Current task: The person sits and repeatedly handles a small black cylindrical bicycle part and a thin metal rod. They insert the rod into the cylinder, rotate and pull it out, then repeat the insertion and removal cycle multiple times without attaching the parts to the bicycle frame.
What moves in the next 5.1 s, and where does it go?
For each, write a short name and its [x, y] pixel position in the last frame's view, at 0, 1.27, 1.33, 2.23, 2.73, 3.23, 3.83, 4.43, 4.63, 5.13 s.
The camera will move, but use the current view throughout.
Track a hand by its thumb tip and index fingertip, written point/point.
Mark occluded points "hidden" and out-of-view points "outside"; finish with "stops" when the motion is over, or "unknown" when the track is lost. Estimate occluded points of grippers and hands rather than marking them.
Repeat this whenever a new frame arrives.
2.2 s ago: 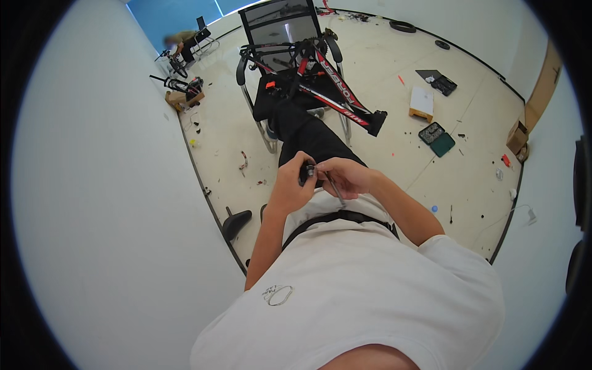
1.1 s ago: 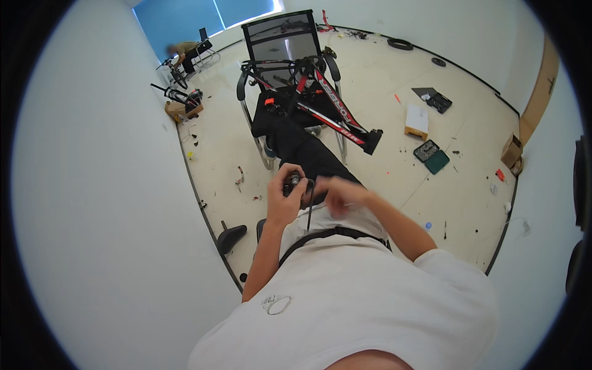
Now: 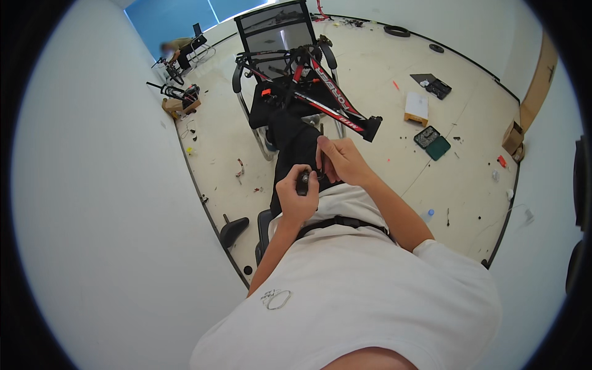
small black bicycle part (brake caliper): [302, 182] hidden hidden [301, 177] [305, 186] [265, 180] [291, 179] [295, 182] [278, 174] [294, 179]
thin L-shaped metal hex key: [323, 163] hidden hidden hidden [318, 170] [289, 173] [309, 146] [304, 171] [290, 190] [311, 152]
left hand: [313, 172]/[311, 173] [316, 167]/[318, 181] [313, 168]/[315, 177] [316, 178]/[314, 177] [306, 163]/[310, 177] [262, 159]/[265, 162] [306, 169]/[302, 169] [302, 172]/[304, 171] [288, 163]/[289, 164] [308, 169]/[308, 172]
right hand: [321, 136]/[322, 167] [299, 210]/[307, 211] [301, 205]/[309, 206] [305, 196]/[302, 190] [315, 147]/[314, 148] [312, 205]/[301, 193] [314, 159]/[311, 157] [307, 179]/[306, 175] [297, 190]/[301, 181] [324, 133]/[302, 149]

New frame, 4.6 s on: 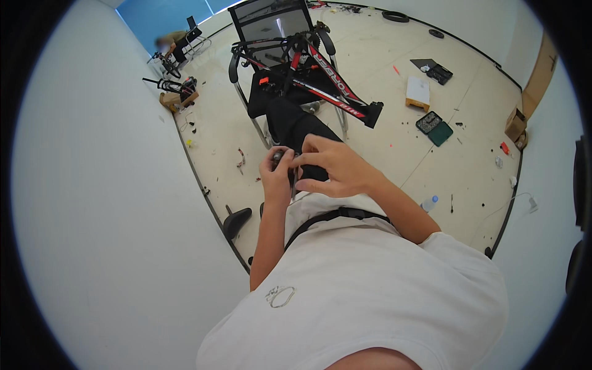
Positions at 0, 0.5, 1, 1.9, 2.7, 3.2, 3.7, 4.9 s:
small black bicycle part (brake caliper): [281, 163] [298, 168] [276, 161] [301, 168] [300, 169] [291, 166] [294, 167] [289, 169]
thin L-shaped metal hex key: [294, 179] [315, 139] [300, 154] [322, 132] [318, 141] [318, 141] [314, 141] [317, 157]
left hand: [291, 151]/[291, 152] [312, 157]/[311, 160] [290, 151]/[290, 154] [318, 159]/[316, 163] [317, 160]/[316, 163] [305, 156]/[305, 159] [311, 159]/[309, 159] [307, 159]/[304, 160]
right hand: [302, 179]/[305, 170] [328, 119]/[305, 136] [308, 163]/[302, 160] [347, 105]/[315, 117] [348, 127]/[317, 131] [322, 152]/[315, 139] [331, 138]/[305, 141] [323, 152]/[308, 151]

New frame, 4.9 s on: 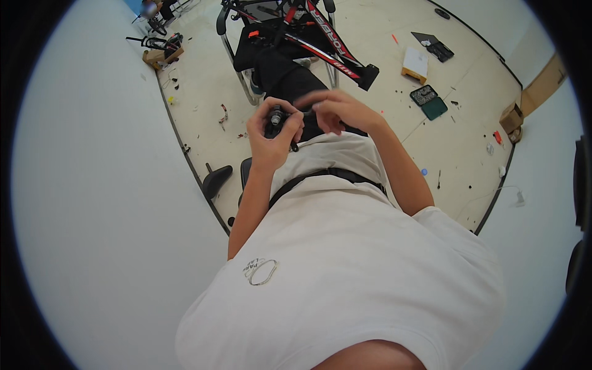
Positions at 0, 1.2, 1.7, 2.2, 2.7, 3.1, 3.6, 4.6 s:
small black bicycle part (brake caliper): [277, 123] [267, 124] [270, 120] [284, 118] [277, 116] [301, 135] [271, 122] [274, 137]
thin L-shaped metal hex key: [308, 113] hidden [299, 146] [306, 127] [303, 136] [301, 193] [301, 130] [335, 129]
left hand: [297, 114]/[294, 114] [289, 112]/[283, 114] [294, 113]/[288, 114] [303, 113]/[298, 114] [289, 104]/[289, 107] [305, 116]/[307, 119] [268, 105]/[279, 91] [263, 131]/[285, 75]
right hand: [315, 108]/[298, 105] [322, 133]/[275, 110] [311, 131]/[289, 119] [311, 138]/[300, 126] [306, 142]/[308, 148] [294, 190]/[285, 184] [314, 131]/[311, 128] [324, 113]/[325, 108]

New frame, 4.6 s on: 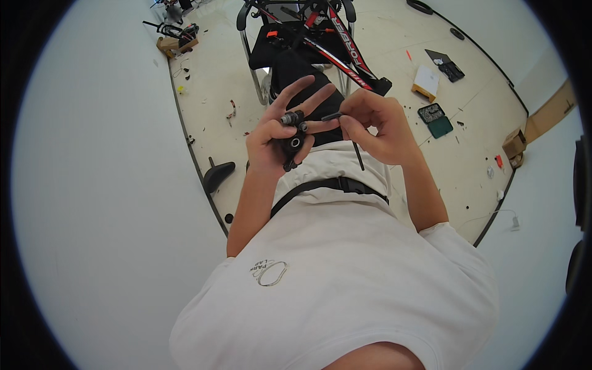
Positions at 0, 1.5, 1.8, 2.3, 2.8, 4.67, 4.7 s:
small black bicycle part (brake caliper): [292, 138] [307, 128] [307, 124] [313, 141] [289, 120] [322, 145] [322, 144]
thin L-shaped metal hex key: [352, 138] [332, 155] [338, 136] [346, 123] [315, 139] [349, 114] [349, 113]
left hand: [283, 131]/[309, 78] [321, 122]/[321, 118] [320, 119]/[319, 116] [322, 145]/[325, 143] [302, 115]/[304, 116] [327, 121]/[333, 134] [326, 121]/[333, 134]
right hand: [344, 121]/[345, 116] [327, 119]/[326, 126] [331, 109]/[324, 112] [355, 86]/[349, 105] [309, 141]/[308, 166] [337, 89]/[349, 111] [335, 90]/[346, 111]

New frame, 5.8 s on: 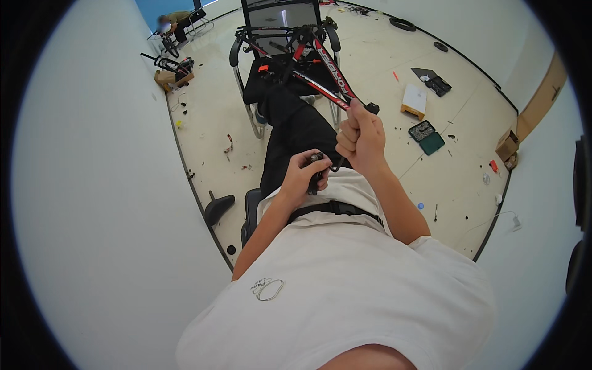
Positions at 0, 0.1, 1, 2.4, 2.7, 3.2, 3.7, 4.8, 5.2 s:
small black bicycle part (brake caliper): [315, 172] [317, 174] [317, 179] [301, 162] [303, 161] [318, 171] [319, 173] [319, 177] [316, 189]
thin L-shaped metal hex key: [343, 155] [344, 158] [346, 159] [326, 142] [327, 150] [342, 150] [339, 152] [339, 161] [339, 158]
left hand: [328, 162]/[327, 166] [330, 165]/[329, 170] [334, 172]/[331, 175] [312, 155]/[311, 158] [316, 156]/[314, 157] [328, 161]/[329, 164] [331, 167]/[329, 171] stops
right hand: [353, 103]/[361, 132] [355, 100]/[364, 128] [350, 102]/[360, 125] [333, 114]/[322, 123] [337, 109]/[333, 129] [349, 102]/[352, 131] [341, 105]/[347, 132] [337, 109]/[348, 138] [314, 142]/[320, 153]

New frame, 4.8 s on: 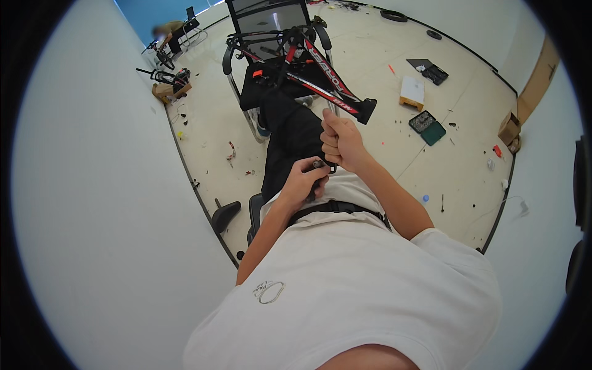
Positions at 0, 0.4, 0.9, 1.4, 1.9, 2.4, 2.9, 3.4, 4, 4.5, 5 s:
small black bicycle part (brake caliper): [316, 177] [315, 189] [317, 172] [313, 168] [316, 169] [309, 168] [314, 177] [313, 181] [302, 172] [281, 161] [296, 165]
thin L-shaped metal hex key: [335, 159] [333, 156] [332, 152] hidden hidden hidden [329, 143] hidden hidden [297, 170] [306, 136]
left hand: [328, 168]/[326, 172] [325, 167]/[326, 172] [327, 160]/[326, 166] [324, 159]/[322, 161] [326, 165]/[323, 166] [321, 160]/[321, 164] [316, 156]/[324, 164] [319, 163]/[320, 164] [301, 149]/[307, 159] [282, 142]/[285, 146] [306, 153]/[306, 155]
right hand: [328, 108]/[341, 135] [306, 143]/[315, 152] [328, 114]/[337, 141] [321, 123]/[329, 147] [332, 107]/[338, 135] [307, 142]/[313, 152] [319, 115]/[328, 141] [297, 148]/[310, 157] [299, 149]/[305, 143] [314, 178]/[305, 175] [327, 153]/[303, 143]

